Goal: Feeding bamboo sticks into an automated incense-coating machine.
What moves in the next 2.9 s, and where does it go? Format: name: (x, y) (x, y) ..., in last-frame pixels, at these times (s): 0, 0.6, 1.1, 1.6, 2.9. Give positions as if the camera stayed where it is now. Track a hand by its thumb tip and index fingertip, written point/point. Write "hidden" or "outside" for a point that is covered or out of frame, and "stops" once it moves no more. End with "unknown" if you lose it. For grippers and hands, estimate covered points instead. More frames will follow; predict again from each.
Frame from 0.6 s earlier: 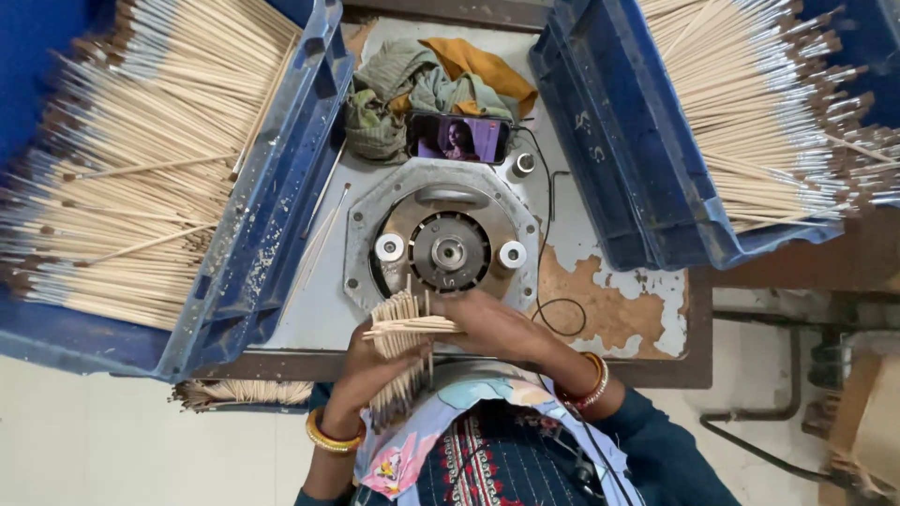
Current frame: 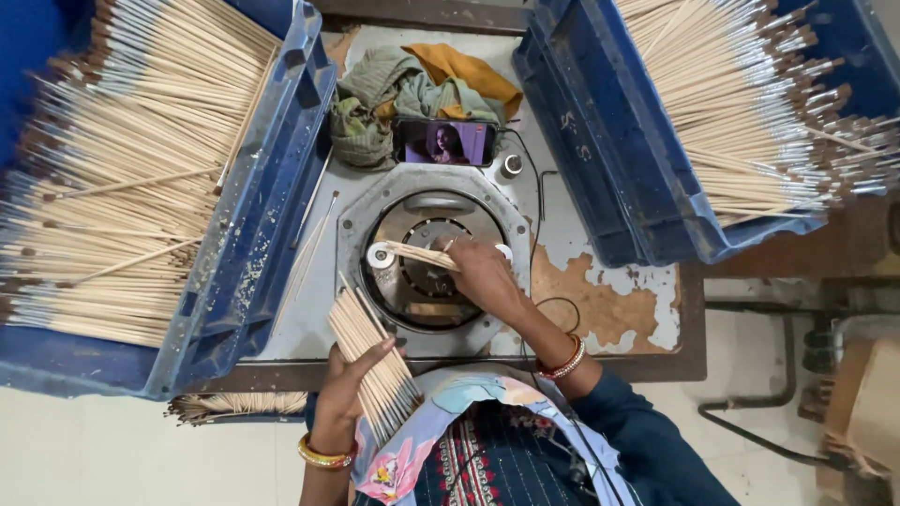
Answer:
large bundle of wooden sticks: (374, 365) (371, 363) (388, 361) (371, 365) (386, 350)
small bunch of wooden sticks: (426, 256) (429, 251) (426, 310) (428, 252) (446, 243)
left hand: (388, 349)/(386, 337) (374, 332)/(376, 323) (407, 344)/(403, 324) (384, 342)/(382, 334) (396, 325)/(397, 318)
right hand: (454, 265)/(439, 248) (461, 264)/(448, 232) (441, 325)/(435, 309) (457, 259)/(444, 242) (484, 252)/(464, 225)

